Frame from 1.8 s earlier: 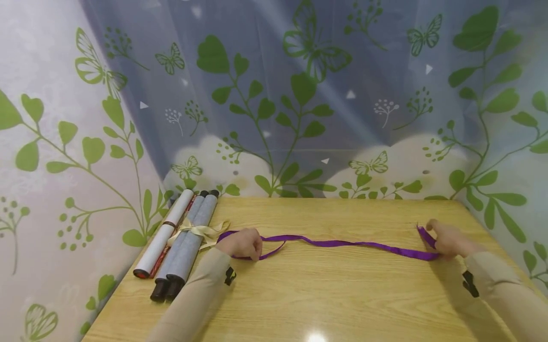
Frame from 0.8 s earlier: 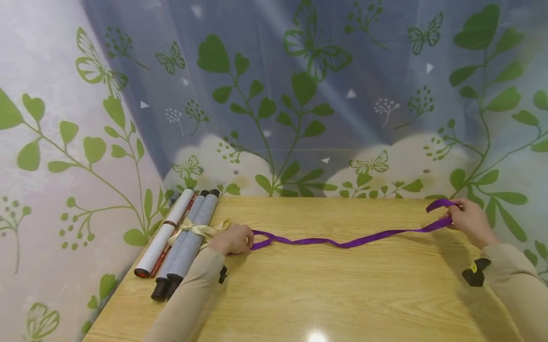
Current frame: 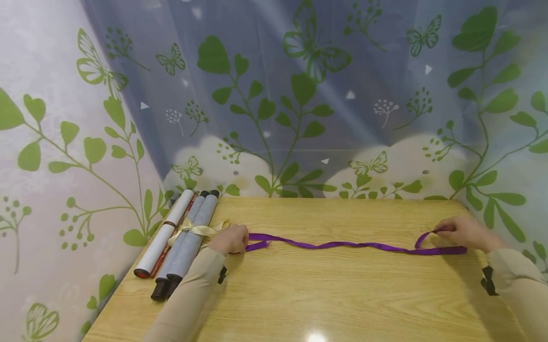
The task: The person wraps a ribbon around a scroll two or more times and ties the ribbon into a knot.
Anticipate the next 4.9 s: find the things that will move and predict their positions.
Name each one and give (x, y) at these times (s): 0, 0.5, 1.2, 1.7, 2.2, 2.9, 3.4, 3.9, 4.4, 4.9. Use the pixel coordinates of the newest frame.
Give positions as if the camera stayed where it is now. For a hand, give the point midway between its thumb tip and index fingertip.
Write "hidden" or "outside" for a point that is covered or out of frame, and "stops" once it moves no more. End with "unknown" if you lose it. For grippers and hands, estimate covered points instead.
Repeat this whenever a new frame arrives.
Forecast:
purple ribbon: (342, 244) (342, 244) (337, 253) (336, 253) (332, 252) stops
left hand: (245, 245) (255, 239) (246, 245) (243, 244) (242, 243) (241, 230) (231, 228) (213, 228) (193, 230) (172, 234)
right hand: (428, 229) (419, 241) (429, 255) (426, 256) (419, 255) (397, 223) (391, 218) (390, 220) (389, 216) (383, 219)

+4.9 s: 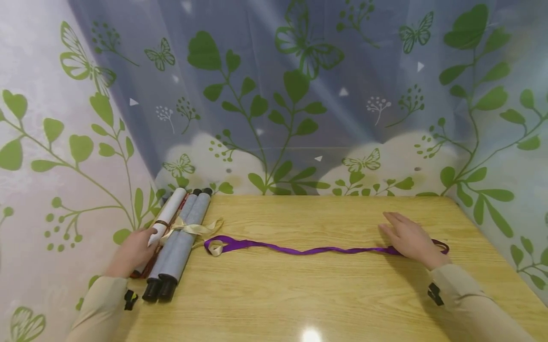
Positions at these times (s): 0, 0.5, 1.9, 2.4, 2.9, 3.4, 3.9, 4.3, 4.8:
white scroll with red edge: (158, 229) (159, 229) (160, 211) (177, 209) (198, 209) (223, 208) (244, 210) (262, 211) (290, 219)
left hand: (164, 233) (159, 240) (168, 229) (186, 225) (204, 225) (227, 224) (246, 226) (263, 227) (289, 231)
right hand: (376, 216) (372, 217) (363, 218) (361, 217) (354, 218) (342, 218) (333, 222) (325, 223) (307, 221)

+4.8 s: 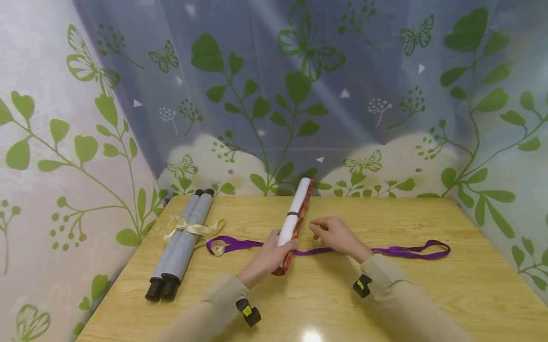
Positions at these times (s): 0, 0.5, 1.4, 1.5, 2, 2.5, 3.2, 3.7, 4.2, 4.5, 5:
purple ribbon: (325, 250) (325, 250) (325, 250) (325, 250) (332, 249) (331, 247) (312, 237) (328, 235) stops
white scroll with red edge: (292, 219) (313, 230) (318, 235) stops
left hand: (291, 231) (314, 241) (321, 249) (321, 248) (306, 243) (301, 243) (306, 231) (306, 232) (305, 228) (304, 229) (301, 230)
right hand: (308, 221) (314, 223) (322, 227) (321, 229) (327, 238) (330, 234) (329, 229) (327, 230) (327, 230) (328, 229) (334, 230)

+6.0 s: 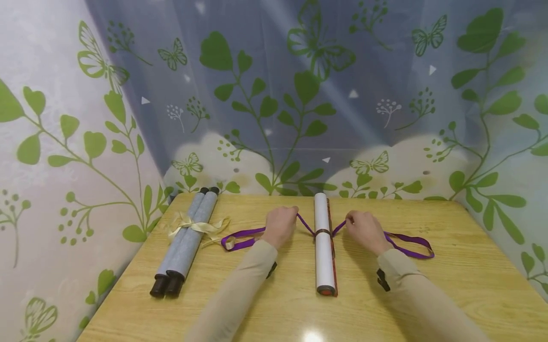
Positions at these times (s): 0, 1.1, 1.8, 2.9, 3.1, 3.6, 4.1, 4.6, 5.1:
purple ribbon: (332, 234) (329, 220) (326, 217) (326, 221) (326, 222) (325, 221) (325, 221) (322, 220) (325, 203)
left hand: (293, 214) (314, 195) (314, 193) (315, 194) (318, 202) (318, 207) (316, 209) (292, 190) (290, 190)
right hand: (343, 217) (315, 199) (318, 196) (324, 190) (323, 191) (324, 191) (328, 187) (356, 180) (380, 180)

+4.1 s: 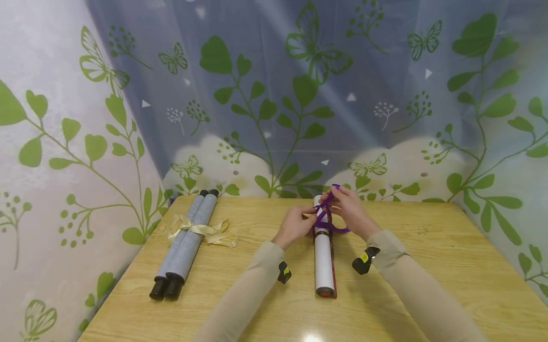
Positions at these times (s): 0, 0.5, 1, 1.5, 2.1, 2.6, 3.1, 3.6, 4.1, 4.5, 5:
purple ribbon: (324, 222) (320, 222) (324, 205) (323, 219) (323, 230) stops
left hand: (315, 211) (291, 192) (289, 192) (270, 208) (257, 213) (278, 215) (300, 224) (298, 230) (299, 210) (309, 199) (308, 192)
right hand: (327, 189) (354, 182) (378, 182) (386, 193) (391, 207) (373, 211) (339, 232) (342, 231) (353, 212) (364, 200) (374, 183)

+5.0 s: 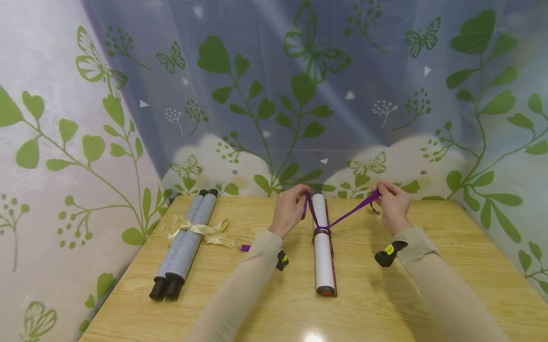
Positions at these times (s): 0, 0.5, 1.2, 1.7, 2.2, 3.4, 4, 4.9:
purple ribbon: (322, 229) (322, 229) (322, 228) (321, 226) (322, 226) (319, 219) stops
left hand: (308, 191) (304, 189) (314, 196) (314, 198) (318, 200) (306, 200) (293, 222) (287, 197)
right hand: (374, 181) (370, 179) (326, 179) (310, 182) (309, 182) (315, 193) stops

